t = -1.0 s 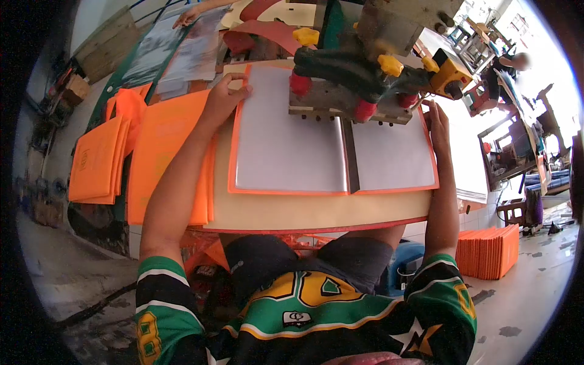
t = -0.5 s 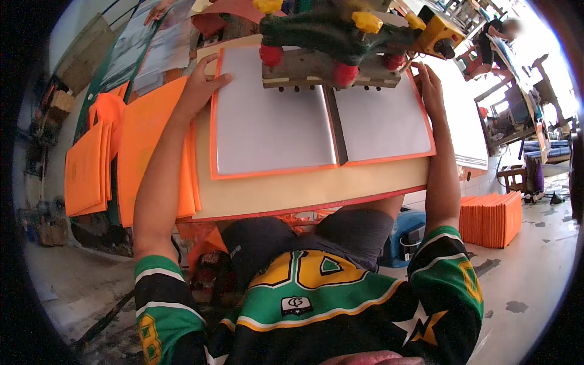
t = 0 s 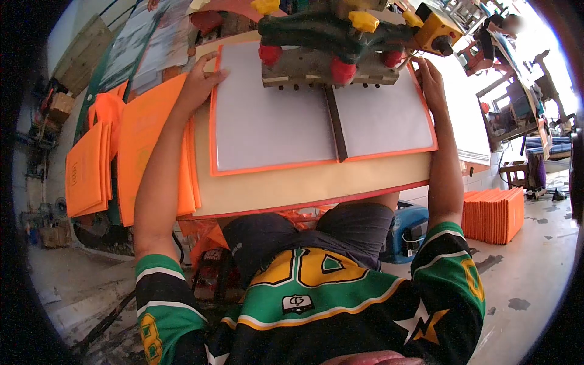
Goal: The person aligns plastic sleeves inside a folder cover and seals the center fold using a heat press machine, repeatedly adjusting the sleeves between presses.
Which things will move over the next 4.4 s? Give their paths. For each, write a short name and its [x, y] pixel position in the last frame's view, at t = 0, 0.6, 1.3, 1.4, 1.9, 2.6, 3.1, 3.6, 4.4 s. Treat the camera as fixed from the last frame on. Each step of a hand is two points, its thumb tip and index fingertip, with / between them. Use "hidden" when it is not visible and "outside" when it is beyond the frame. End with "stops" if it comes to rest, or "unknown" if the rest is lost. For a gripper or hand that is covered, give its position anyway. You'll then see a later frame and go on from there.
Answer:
left hand: [226, 71]/[220, 55] [220, 58]/[217, 43] [213, 57]/[212, 41] [212, 57]/[212, 42] [212, 55]/[215, 45] [218, 58]/[220, 52] stops
right hand: [422, 59]/[412, 60] [421, 58]/[412, 59] [426, 70]/[423, 53] [427, 70]/[420, 55] [419, 72]/[414, 59] [417, 70]/[412, 60] [416, 69]/[412, 61] stops

